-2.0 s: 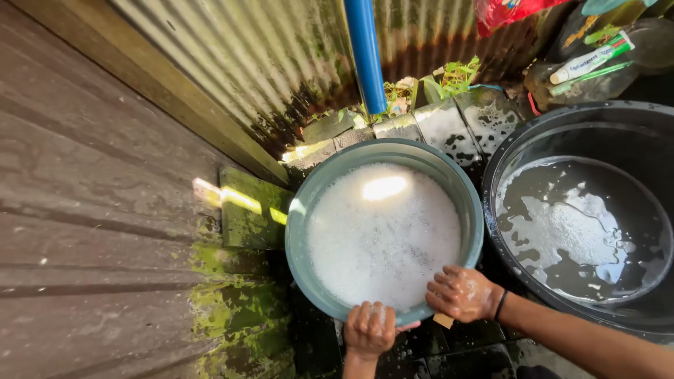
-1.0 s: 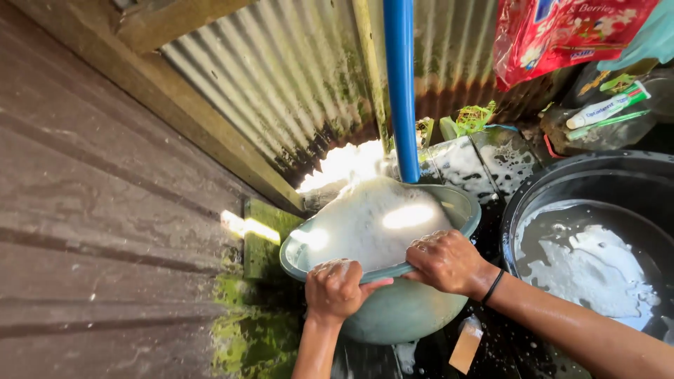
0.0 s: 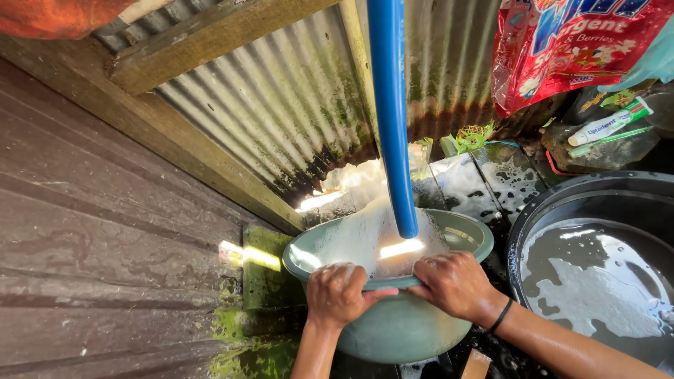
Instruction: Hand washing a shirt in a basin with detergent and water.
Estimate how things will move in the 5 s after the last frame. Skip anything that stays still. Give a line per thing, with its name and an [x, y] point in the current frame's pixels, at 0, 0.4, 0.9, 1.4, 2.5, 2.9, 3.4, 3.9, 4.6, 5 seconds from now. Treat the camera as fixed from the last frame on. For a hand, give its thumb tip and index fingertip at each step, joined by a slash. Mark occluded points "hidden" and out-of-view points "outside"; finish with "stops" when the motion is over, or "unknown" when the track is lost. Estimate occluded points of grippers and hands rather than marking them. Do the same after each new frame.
green plastic basin: [388, 279] [394, 293] [397, 307] [391, 269] [404, 308] [396, 320] [399, 301] [399, 299] [397, 312] [400, 358]
left hand: [398, 293]/[353, 290] [411, 370]/[360, 362] outside [393, 260]/[353, 259] [391, 213]/[350, 226] [403, 309]/[363, 302] outside outside outside [388, 273]/[356, 284]
right hand: [410, 289]/[429, 277] [429, 361]/[442, 343] outside [408, 255]/[423, 248] [401, 208]/[406, 204] [428, 288]/[436, 278] outside outside/[464, 366] [462, 372]/[451, 342] [440, 273]/[445, 269]

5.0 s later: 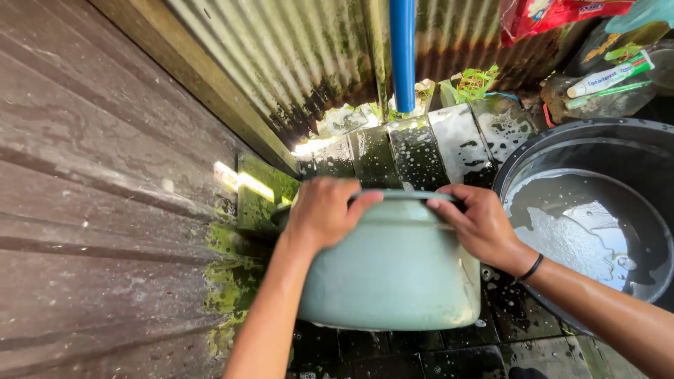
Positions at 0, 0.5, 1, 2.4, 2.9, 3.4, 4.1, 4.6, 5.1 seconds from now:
green plastic basin: [384, 258] [384, 249] [394, 237] [391, 222] stops
left hand: [382, 195]/[349, 206] [394, 165]/[360, 180] [396, 323]/[362, 309] outside unknown
right hand: [430, 204]/[434, 203] [443, 178]/[439, 190] [442, 311]/[443, 291] [408, 129]/[389, 168] [397, 188]/[386, 211] [427, 182]/[419, 217] [444, 192]/[416, 202] [442, 175]/[419, 189] [437, 178]/[417, 197]

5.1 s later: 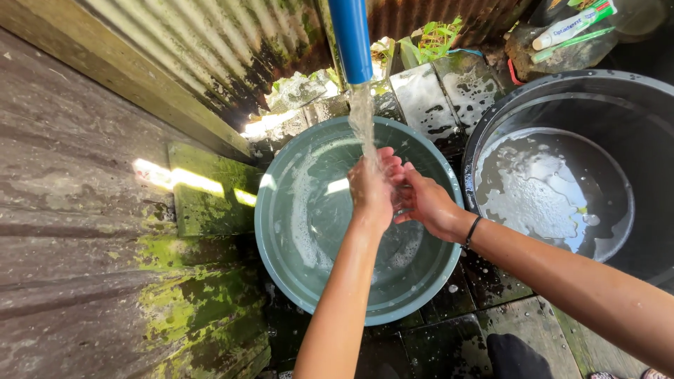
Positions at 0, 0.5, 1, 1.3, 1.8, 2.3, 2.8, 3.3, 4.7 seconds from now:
left hand: [372, 151]/[388, 153] [359, 152]/[384, 158] [367, 163]/[385, 164] [379, 209]/[370, 172] [367, 169]/[391, 179] [390, 175]/[403, 185] [355, 199]/[349, 172] [390, 141]/[359, 111] [352, 191]/[337, 163]
right hand: [408, 165]/[387, 187] [405, 170]/[385, 191] [404, 166]/[381, 185] [373, 195]/[361, 184] [380, 195]/[381, 196] [365, 194]/[360, 199] [365, 199]/[355, 173] [394, 129]/[384, 134] [367, 195]/[345, 171]

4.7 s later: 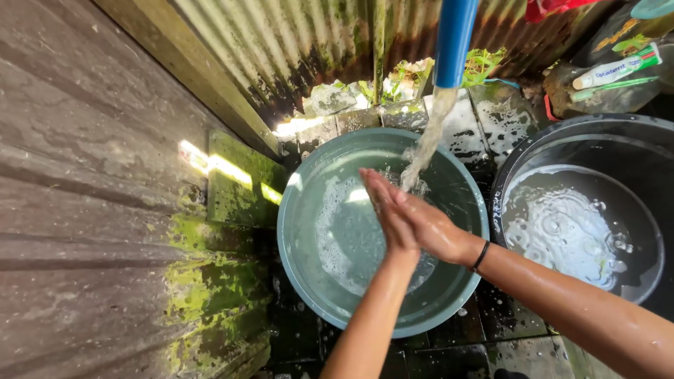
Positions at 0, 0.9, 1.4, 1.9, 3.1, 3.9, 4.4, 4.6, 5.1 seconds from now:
left hand: [387, 188]/[373, 165] [383, 169]/[418, 166] [395, 154]/[416, 173] [412, 156]/[419, 187] [423, 150]/[442, 180] [404, 146]/[418, 151] [393, 152]/[430, 163] [404, 146]/[435, 157] [418, 157]/[433, 170]
right hand: [400, 195]/[380, 172] [445, 177]/[448, 210] [445, 172]/[466, 199] [431, 203]/[441, 192] [442, 189]/[420, 207] [418, 215]/[413, 218] [427, 204]/[417, 212] [430, 197]/[414, 206] [440, 189]/[426, 204]

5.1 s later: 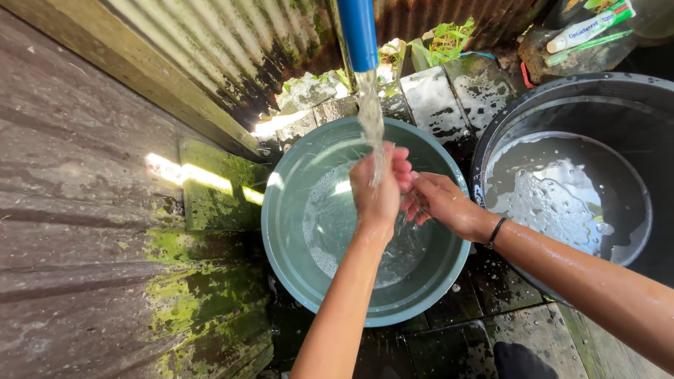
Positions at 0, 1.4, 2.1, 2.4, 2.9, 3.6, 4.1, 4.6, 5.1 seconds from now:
green plastic basin: [365, 221] [371, 203] [378, 188] [403, 152] [418, 127] [403, 160] [355, 223] [364, 281] [367, 247]
left hand: [386, 147]/[404, 157] [408, 296]/[402, 299] [414, 288]/[417, 276] [428, 254]/[426, 241] [436, 248]/[431, 230] [427, 275]/[426, 264] [372, 306]/[361, 316] [365, 208]/[335, 213] [383, 326]/[336, 327]
right hand: [415, 175]/[405, 192] [440, 244]/[449, 224] [451, 218]/[451, 162] [446, 206]/[446, 153] [446, 208]/[442, 155] [439, 202]/[435, 142] [444, 227]/[454, 177] [440, 209]/[454, 212] [433, 298]/[451, 276]

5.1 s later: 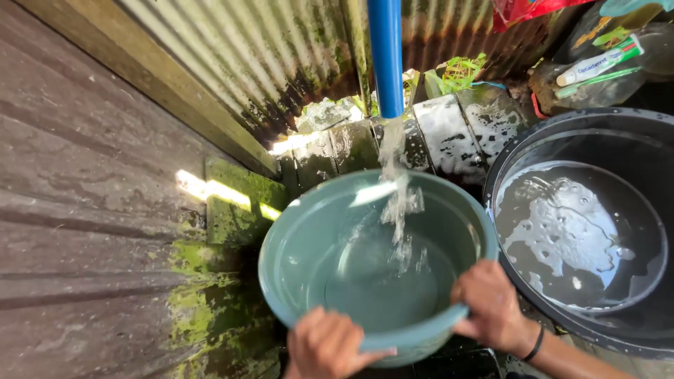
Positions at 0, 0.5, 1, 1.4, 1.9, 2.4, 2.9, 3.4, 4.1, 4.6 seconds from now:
green plastic basin: [379, 266] [365, 254] stops
red detergent packet: [524, 11] [524, 11] [524, 11] [524, 11] [524, 11] [524, 11] [524, 11] [524, 11] [524, 11] outside
left hand: [391, 345]/[344, 345] [411, 313]/[404, 288] [365, 187]/[391, 192] [377, 196]/[396, 202] [376, 189]/[395, 209] [366, 179]/[383, 200] [383, 214]/[385, 225] [388, 235]/[388, 231] [502, 48]/[476, 58] outside
right hand: [441, 319]/[459, 298] [426, 315]/[418, 289] [407, 183]/[399, 202] [385, 197]/[376, 211] [385, 193]/[393, 208] [372, 193]/[381, 200] [403, 207]/[410, 213] [429, 227]/[428, 218] [531, 0]/outside outside

